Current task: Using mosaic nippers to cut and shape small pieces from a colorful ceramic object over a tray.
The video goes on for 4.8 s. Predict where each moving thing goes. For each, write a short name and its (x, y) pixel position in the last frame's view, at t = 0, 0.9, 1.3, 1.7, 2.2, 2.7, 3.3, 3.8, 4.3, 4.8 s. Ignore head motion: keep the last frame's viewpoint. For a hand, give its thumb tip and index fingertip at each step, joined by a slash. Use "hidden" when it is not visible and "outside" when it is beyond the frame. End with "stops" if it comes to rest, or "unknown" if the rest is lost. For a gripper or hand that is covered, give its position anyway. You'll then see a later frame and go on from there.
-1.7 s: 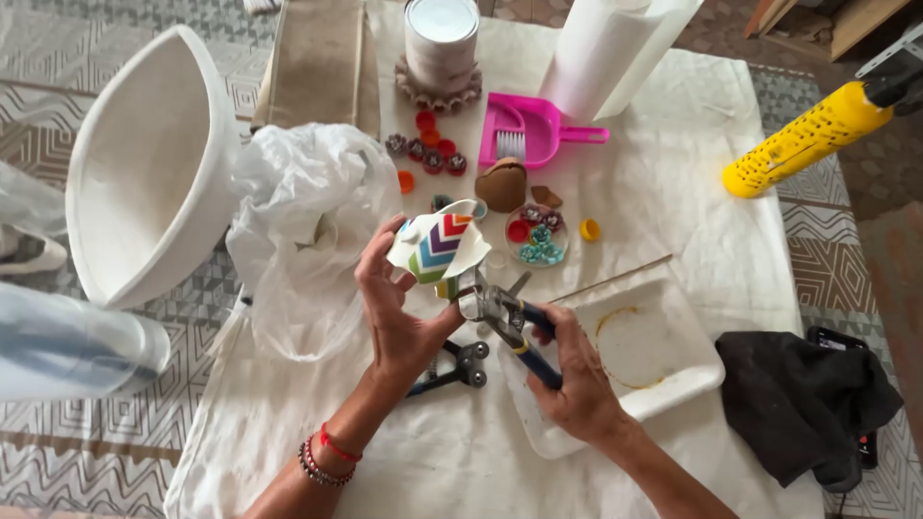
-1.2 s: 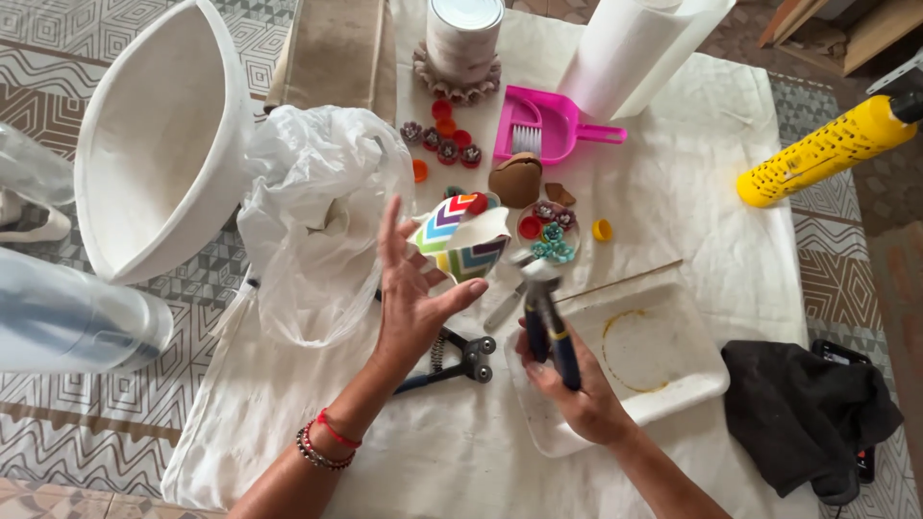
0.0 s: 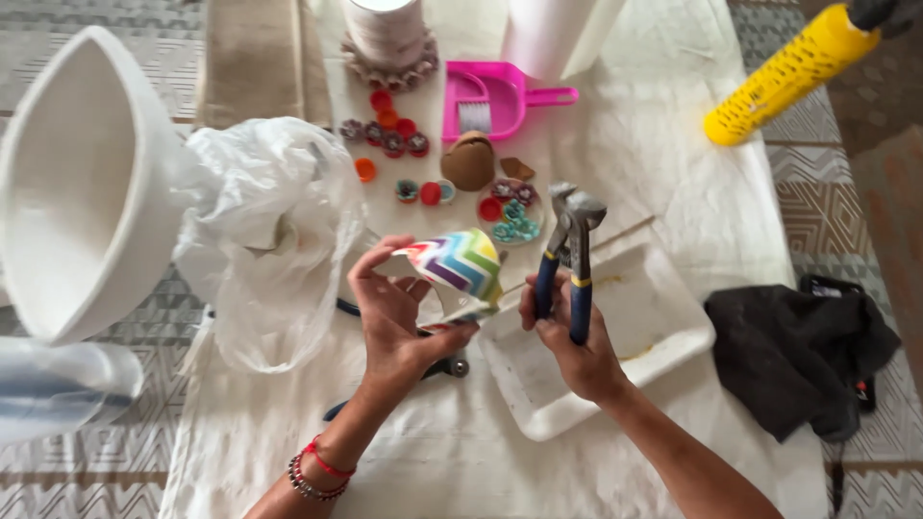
broken ceramic mug with rainbow chevrons: (456, 271) (390, 254) (389, 255) (391, 254) (392, 252) (394, 250) (394, 249) (393, 246) stops
tile nippers with blue and yellow handles: (568, 257) (492, 308) (493, 309) (492, 310) (493, 309) (494, 309) (494, 306) (498, 294) (499, 295) (487, 298)
left hand: (477, 336)/(387, 247) (431, 304)/(331, 268) (434, 307)/(332, 269) (434, 304)/(332, 263) (435, 300)/(340, 247) (437, 298)/(341, 247) (437, 294)/(345, 247) (434, 296)/(337, 247) (383, 268)/(356, 242) (387, 273)/(360, 243)
right hand: (538, 320)/(527, 280) (517, 360)/(490, 307) (515, 362)/(486, 311) (514, 362)/(489, 325) (509, 359)/(488, 336) (506, 351)/(494, 340) (506, 348)/(498, 341) (506, 351)/(493, 319) (513, 352)/(499, 313) (510, 356)/(501, 311)

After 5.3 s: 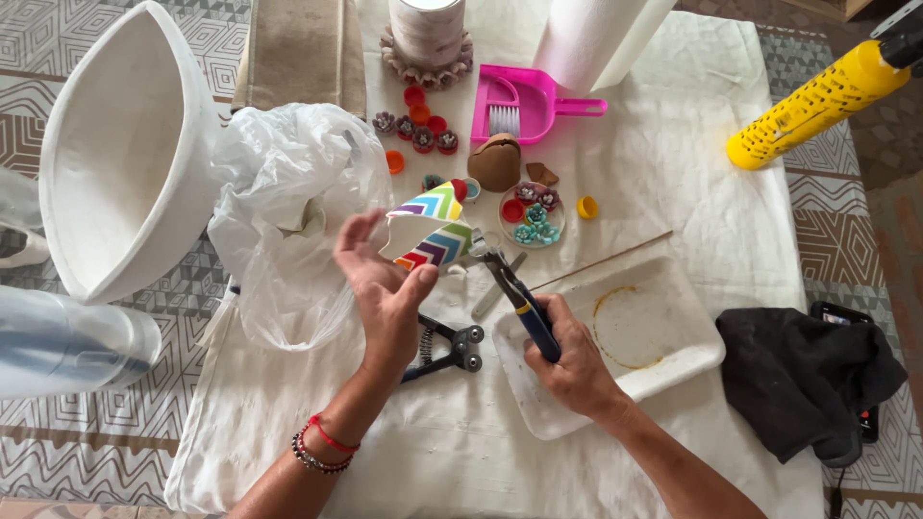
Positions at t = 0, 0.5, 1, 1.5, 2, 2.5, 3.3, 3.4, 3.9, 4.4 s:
left hand: (428, 269)/(354, 221) (455, 266)/(438, 254) (454, 271)/(443, 258) (450, 265)/(440, 256) stops
right hand: (532, 345)/(525, 316) (530, 328)/(532, 297) (527, 315)/(536, 297) (523, 321)/(536, 305) (524, 322)/(536, 301) (526, 323)/(534, 293) (529, 322)/(531, 302) stops

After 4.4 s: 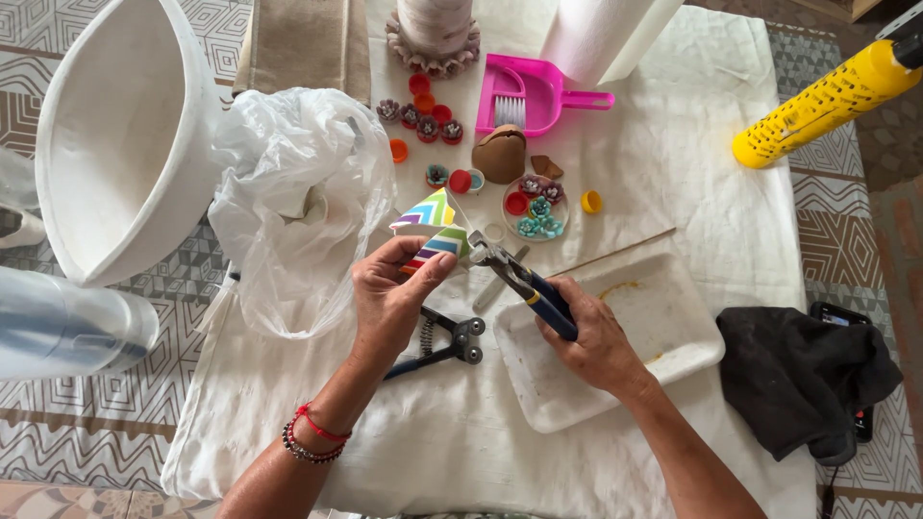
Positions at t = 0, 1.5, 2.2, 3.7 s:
broken ceramic mug with rainbow chevrons: (436, 228) (435, 229) (429, 223) (380, 209)
tile nippers with blue and yellow handles: (525, 283) (523, 285) (646, 172) (635, 170)
black wheeled mosaic nippers with blue handles: (436, 339) (436, 339) (436, 339) (452, 397)
left hand: (454, 257)/(440, 250) (454, 254)/(440, 247) (437, 243)/(424, 236) (390, 225)/(377, 193)
right hand: (538, 318)/(537, 294) (528, 320)/(535, 303) (626, 225)/(689, 185) (489, 413)/(461, 383)

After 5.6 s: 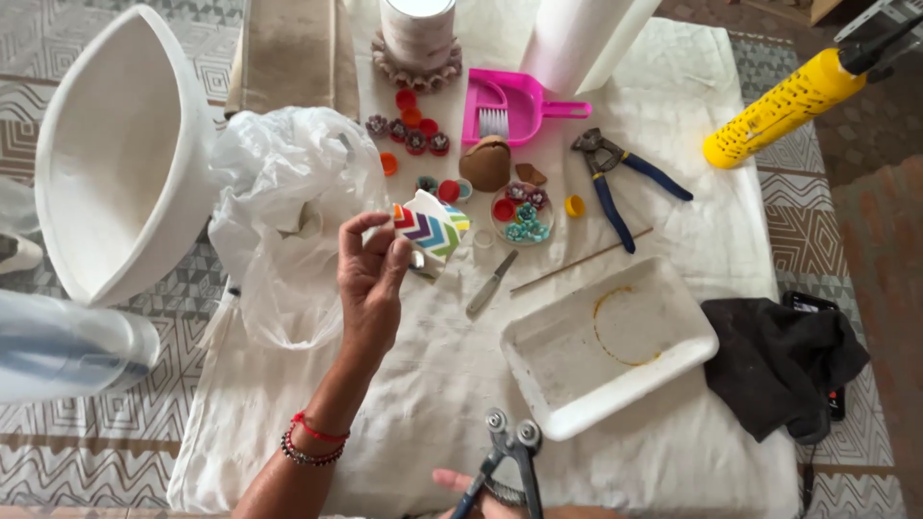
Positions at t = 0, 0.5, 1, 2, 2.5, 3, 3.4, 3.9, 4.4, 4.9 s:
broken ceramic mug with rainbow chevrons: (430, 231) (439, 243) (436, 246) (434, 257) (437, 266) (436, 268) (438, 270) (435, 273) stops
black wheeled mosaic nippers with blue handles: (505, 469) (526, 388) (513, 368) (493, 335) (487, 343) (493, 342) (491, 343) (488, 354) stops
left hand: (401, 243)/(386, 224) (407, 241)/(424, 234) (407, 251)/(398, 229) (415, 247)/(426, 232) (426, 252)/(441, 239) (430, 257)/(444, 247) (432, 258)/(445, 247) (433, 259)/(425, 239) (441, 258)/(429, 247) (441, 258)/(428, 246)
right hand: (455, 482)/(438, 475) (557, 471)/(480, 402) unknown

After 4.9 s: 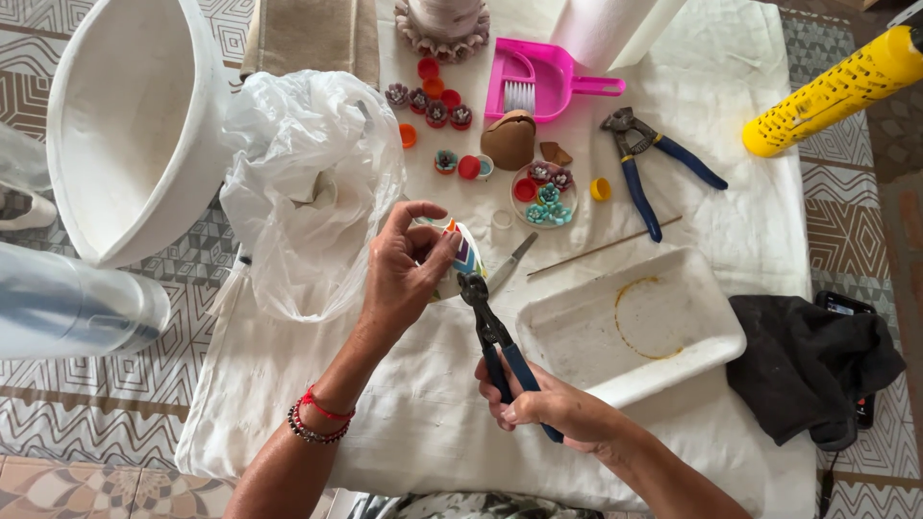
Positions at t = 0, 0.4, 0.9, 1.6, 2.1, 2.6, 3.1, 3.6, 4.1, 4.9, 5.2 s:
broken ceramic mug with rainbow chevrons: (450, 257) (452, 257) (480, 248) (563, 194) (511, 230) (495, 225) (492, 252) stops
black wheeled mosaic nippers with blue handles: (496, 342) (502, 342) (538, 340) (606, 297) (565, 327) (542, 326) (537, 352) (536, 354) stops
white foam tray: (632, 332) (632, 332) (632, 332) (624, 327) (542, 295) stops
left hand: (457, 235)/(444, 222) (458, 237)/(446, 225) (477, 245)/(456, 217) (543, 373)/(537, 371) (449, 357)/(471, 290) (512, 226)/(488, 253) (511, 248)/(480, 283) (512, 250)/(484, 286) (508, 246)/(476, 282) (508, 248)/(481, 286) (509, 248)/(483, 287)
right hand: (507, 416)/(479, 384) (514, 417)/(494, 386) (548, 419)/(524, 383) (600, 382)/(572, 337) (576, 402)/(548, 370) (551, 403)/(538, 375) (546, 422)/(533, 396) (540, 426)/(523, 396) (549, 439)/(503, 393) (545, 430)/(531, 406) (538, 429)/(526, 407)

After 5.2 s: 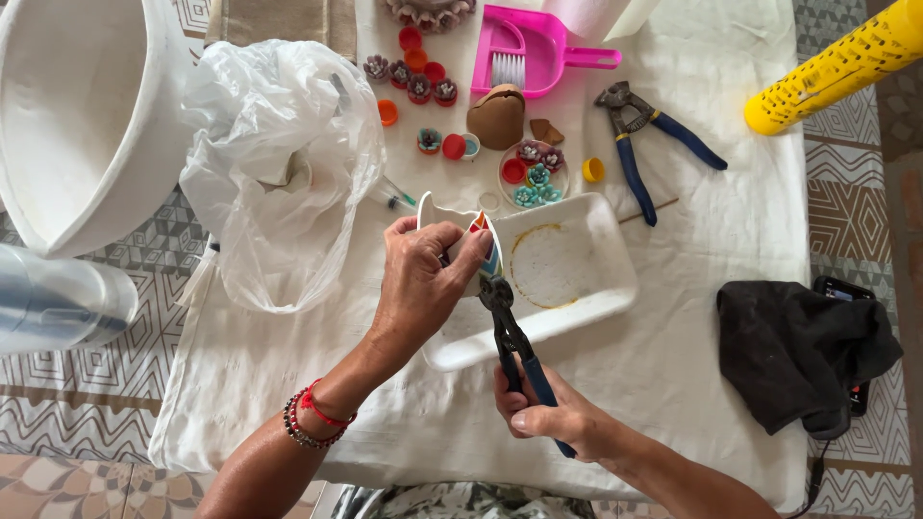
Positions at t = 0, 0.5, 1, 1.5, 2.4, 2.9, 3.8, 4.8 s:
black wheeled mosaic nippers with blue handles: (513, 347) (514, 350) (515, 350) (513, 349) (513, 348) (511, 350) (512, 352) (544, 380)
left hand: (488, 233)/(461, 274) (492, 240)/(461, 281) (492, 239)/(459, 282) (490, 240)/(458, 280) (487, 238)/(458, 276) (487, 234)/(448, 274) (485, 236)/(457, 274) (495, 258)/(466, 280)
right hand: (518, 422)/(508, 398) (511, 420)/(496, 396) (500, 403)/(498, 399) (504, 411)/(502, 403) (519, 426)/(494, 398) (518, 428)/(495, 398) (506, 420)/(511, 410) (526, 466)/(493, 412)

